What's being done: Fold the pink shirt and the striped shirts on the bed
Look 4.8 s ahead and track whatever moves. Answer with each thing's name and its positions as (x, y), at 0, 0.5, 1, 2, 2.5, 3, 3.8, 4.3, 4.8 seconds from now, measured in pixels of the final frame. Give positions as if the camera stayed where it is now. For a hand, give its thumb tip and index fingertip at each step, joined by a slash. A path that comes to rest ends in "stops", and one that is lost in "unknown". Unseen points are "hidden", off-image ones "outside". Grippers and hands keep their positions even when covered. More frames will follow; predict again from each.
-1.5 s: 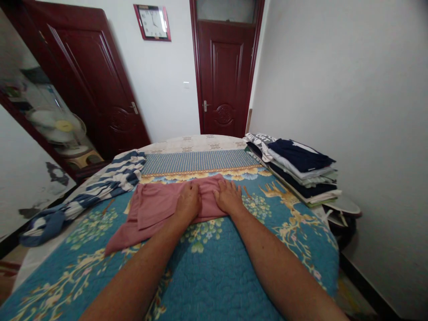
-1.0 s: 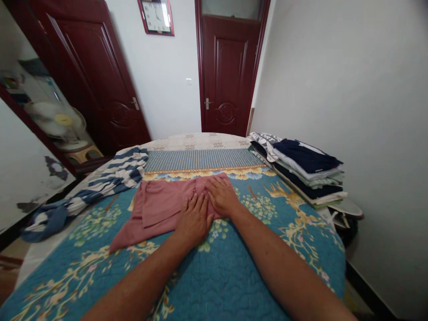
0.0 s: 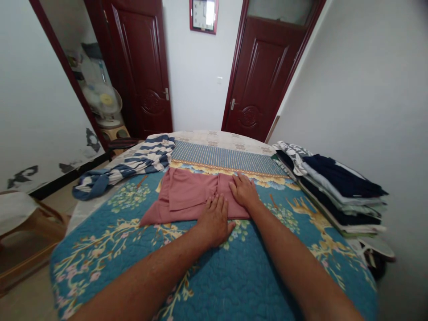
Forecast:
pink shirt: (195, 196) (199, 196) (202, 196) (179, 198) (179, 197) (203, 196) (199, 197) (207, 196) (213, 196)
left hand: (236, 223)/(229, 201) (233, 221)/(231, 210) unknown
right hand: (231, 183)/(233, 176) (252, 203)/(256, 192) (250, 191)/(252, 197) (188, 176)/(188, 178) (185, 184)/(185, 185) (251, 187)/(253, 192) (225, 192)/(227, 189) (259, 181)/(259, 180) (280, 180)/(275, 175)

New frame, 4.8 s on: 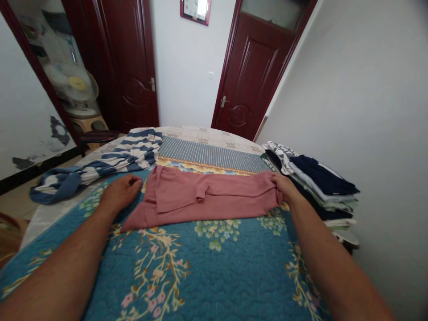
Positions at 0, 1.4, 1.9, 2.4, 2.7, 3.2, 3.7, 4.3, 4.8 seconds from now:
pink shirt: (204, 196) (190, 197) (189, 196) (189, 197) (188, 197) (188, 195) (192, 196) (189, 194) (188, 195)
right hand: (270, 180)/(265, 175) (233, 185)/(232, 193) (227, 195)/(228, 183) (228, 181)/(228, 174) (229, 179)/(228, 177) (227, 203)/(228, 188) (235, 217)/(235, 200) (245, 192)/(246, 181) (244, 185)/(247, 180)

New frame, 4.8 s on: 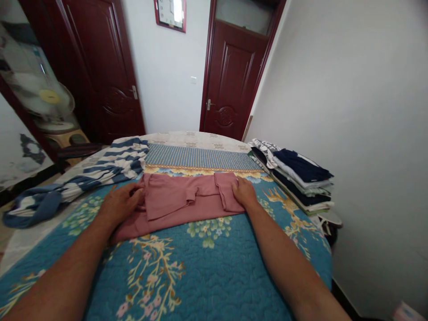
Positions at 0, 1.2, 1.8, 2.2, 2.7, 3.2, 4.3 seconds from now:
pink shirt: (179, 200) (170, 202) (169, 203) (170, 200) (170, 201) stops
right hand: (233, 183)/(236, 178) (203, 178)/(202, 176) (202, 183)/(196, 180) (201, 196)/(199, 186) (204, 190)/(200, 185) (200, 194)/(198, 186) (196, 201)/(194, 190)

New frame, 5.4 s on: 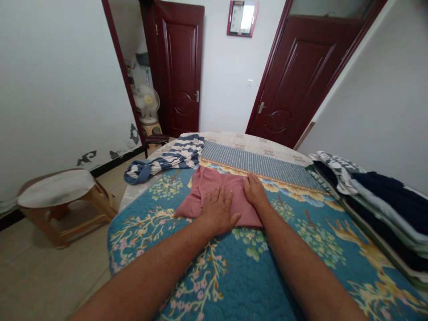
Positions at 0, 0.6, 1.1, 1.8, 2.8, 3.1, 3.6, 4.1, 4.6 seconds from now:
pink shirt: (219, 196) (219, 193) (223, 194) (219, 196) (242, 201) (250, 202) (234, 196) (233, 197) (234, 201)
left hand: (240, 215)/(231, 192) (237, 211)/(231, 190) (221, 193)/(216, 190) (185, 176)/(183, 181) (196, 180)/(196, 182) (197, 181)/(197, 182) (197, 181)/(197, 183) (212, 184)/(216, 176) (240, 190)/(243, 183)
right hand: (245, 179)/(246, 174) (242, 208)/(249, 191) (254, 205)/(259, 193) (250, 192)/(252, 199) unknown

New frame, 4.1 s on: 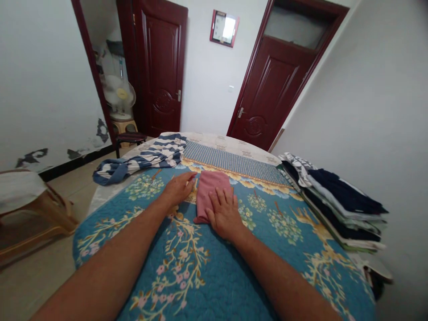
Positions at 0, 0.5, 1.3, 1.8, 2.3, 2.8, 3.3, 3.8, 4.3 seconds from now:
left hand: (194, 182)/(198, 175) (221, 187)/(224, 181) (220, 177)/(219, 173) (212, 183)/(215, 173) (202, 214)/(205, 196) (205, 205)/(206, 190) (211, 211)/(206, 195) stops
right hand: (208, 211)/(210, 194) (198, 223)/(204, 196) (209, 206)/(218, 188) unknown

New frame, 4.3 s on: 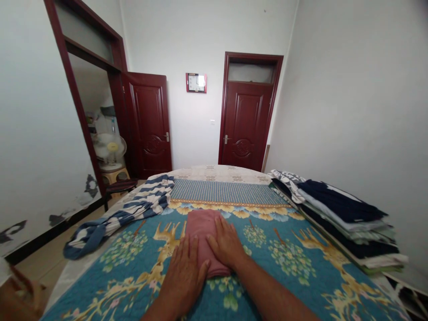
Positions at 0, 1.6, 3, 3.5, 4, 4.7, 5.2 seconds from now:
pink shirt: (205, 239) (216, 243) (207, 237) (222, 236) (277, 223) stops
left hand: (204, 262)/(197, 239) (206, 229)/(209, 229) (197, 221)/(211, 222) (213, 236)/(210, 227) (215, 239)/(213, 232) stops
right hand: (210, 236)/(214, 218) (226, 226)/(226, 231) (214, 230)/(212, 219) (230, 221)/(229, 213) (281, 214)/(281, 215) unknown

